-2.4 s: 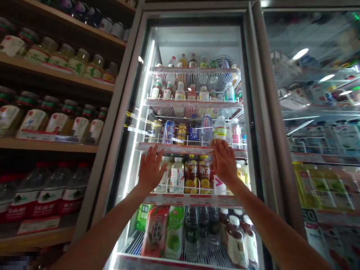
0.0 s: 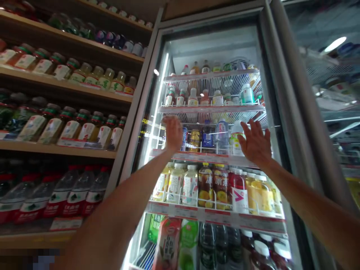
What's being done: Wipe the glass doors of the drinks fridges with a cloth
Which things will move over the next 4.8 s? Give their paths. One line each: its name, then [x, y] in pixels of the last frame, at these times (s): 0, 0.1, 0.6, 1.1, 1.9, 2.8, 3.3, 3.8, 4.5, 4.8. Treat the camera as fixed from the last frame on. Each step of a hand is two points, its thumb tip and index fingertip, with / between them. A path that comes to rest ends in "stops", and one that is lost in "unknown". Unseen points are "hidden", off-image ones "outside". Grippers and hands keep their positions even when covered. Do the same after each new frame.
small pale wiping cloth: [169, 123] [206, 128] [214, 132] [225, 135] [197, 130] [197, 127] [257, 145] [267, 148] [198, 137] [153, 140]
left hand: [184, 128]/[185, 121] [209, 139]/[211, 130] [217, 144]/[219, 135] [229, 149]/[230, 138] [202, 139]/[201, 129] [206, 140]/[204, 131] [256, 159]/[261, 150] [266, 161]/[273, 154] [206, 149]/[206, 138] [169, 145]/[167, 135]
right hand: [239, 135]/[242, 123] [240, 135]/[243, 123] [244, 137]/[243, 127] [245, 138]/[244, 126] [245, 138]/[244, 127] [248, 139]/[248, 126] [283, 146]/[282, 131] [296, 151]/[297, 132] [253, 153]/[252, 137] [247, 151]/[245, 138]

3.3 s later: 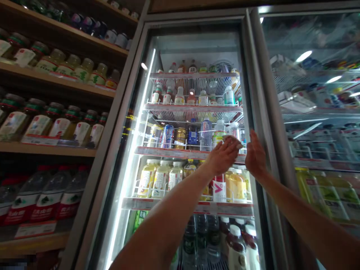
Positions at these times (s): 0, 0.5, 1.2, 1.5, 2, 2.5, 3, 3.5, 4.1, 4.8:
small pale wiping cloth: [232, 143] [239, 145] [181, 135] [135, 137] [132, 146] [201, 161] [210, 145] [242, 176] [194, 164] [164, 171]
left hand: [230, 154]/[235, 147] [238, 156]/[244, 150] [188, 146]/[189, 135] [152, 142]/[150, 133] [144, 154]/[143, 143] [196, 172]/[204, 162] [218, 165]/[221, 153] [240, 196]/[248, 187] [197, 184]/[203, 172] [164, 187]/[170, 176]
right hand: [251, 143]/[251, 130] [259, 147]/[261, 131] [227, 149]/[228, 136] [223, 147]/[222, 136] [223, 149]/[221, 139] [228, 157]/[225, 145] [251, 156]/[247, 142] [254, 166]/[248, 150] [224, 175]/[219, 161] [215, 176]/[210, 162]

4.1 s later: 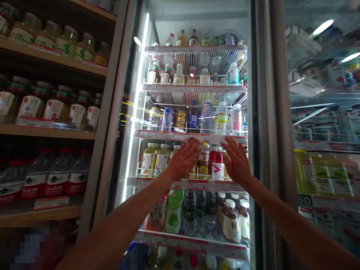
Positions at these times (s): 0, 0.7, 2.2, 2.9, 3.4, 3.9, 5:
small pale wiping cloth: [195, 146] [165, 152] [233, 203] [186, 197] [142, 182] [162, 211] [227, 208]
left hand: [197, 164]/[204, 153] [166, 167]/[172, 157] [224, 219]/[234, 211] [178, 209]/[188, 203] [150, 202]/[156, 189] [161, 229]/[168, 219] [227, 229]/[229, 214]
right hand: [224, 156]/[220, 142] [215, 156]/[211, 144] [243, 195]/[240, 179] [211, 192]/[206, 178] [202, 196]/[196, 181] [210, 203]/[204, 188] [227, 233]/[226, 214]

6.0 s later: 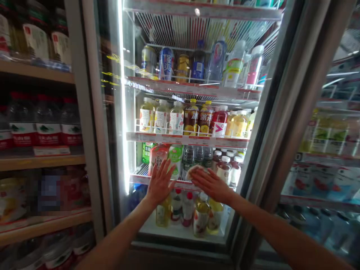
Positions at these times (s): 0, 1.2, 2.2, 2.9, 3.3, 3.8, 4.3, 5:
small pale wiping cloth: [195, 174] [130, 165] [118, 127] [222, 106] [192, 109] [198, 94] [226, 69] [186, 35]
left hand: [174, 178]/[175, 164] [117, 176]/[109, 162] [112, 150]/[101, 133] [130, 126]/[121, 110] [140, 123]/[127, 108] [136, 122]/[126, 108] [143, 96]/[132, 82] [126, 93]/[117, 80]
right hand: [204, 175]/[193, 170] [133, 174]/[123, 165] [124, 134]/[110, 126] [218, 109]/[225, 92] [195, 125]/[191, 107] [201, 107]/[196, 88] [221, 83]/[222, 60] [181, 55]/[182, 30]

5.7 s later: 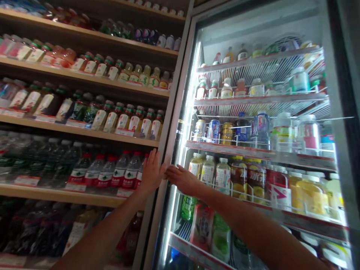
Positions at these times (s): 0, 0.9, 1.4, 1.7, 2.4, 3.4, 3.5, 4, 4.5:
small pale wiping cloth: [169, 173] [223, 162] [254, 164] [282, 164] [349, 171] [241, 171] [254, 148] [217, 161] [194, 155]
left hand: [163, 163]/[159, 152] [196, 183]/[193, 169] [223, 190]/[221, 172] [233, 193]/[231, 175] [234, 194]/[232, 176] [208, 186]/[203, 170] [207, 185]/[201, 169] [192, 179]/[187, 165] [177, 180]/[173, 166]
right hand: [172, 178]/[165, 173] [229, 180]/[216, 169] [257, 184]/[248, 168] [280, 187]/[273, 168] [339, 192]/[337, 170] [250, 183]/[235, 170] [252, 169]/[244, 153] [222, 170]/[211, 158] [197, 168]/[189, 159]

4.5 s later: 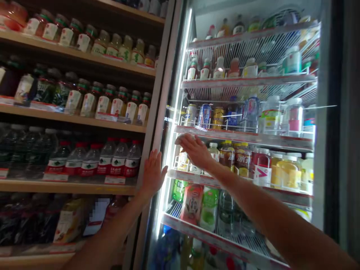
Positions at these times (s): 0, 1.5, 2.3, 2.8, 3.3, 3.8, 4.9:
small pale wiping cloth: [183, 140] [286, 177] [260, 196] [220, 228] [194, 193] [167, 201] [195, 195]
left hand: [166, 166]/[161, 152] [225, 201]/[226, 182] [221, 225]/[223, 205] [205, 224]/[206, 205] [175, 213]/[172, 196] [159, 210]/[156, 193] [180, 204]/[177, 186]
right hand: [186, 153]/[178, 144] [288, 201]/[280, 185] [266, 221]/[252, 205] [227, 237]/[215, 226] [199, 214]/[190, 202] [171, 212]/[163, 201] [203, 204]/[192, 194]

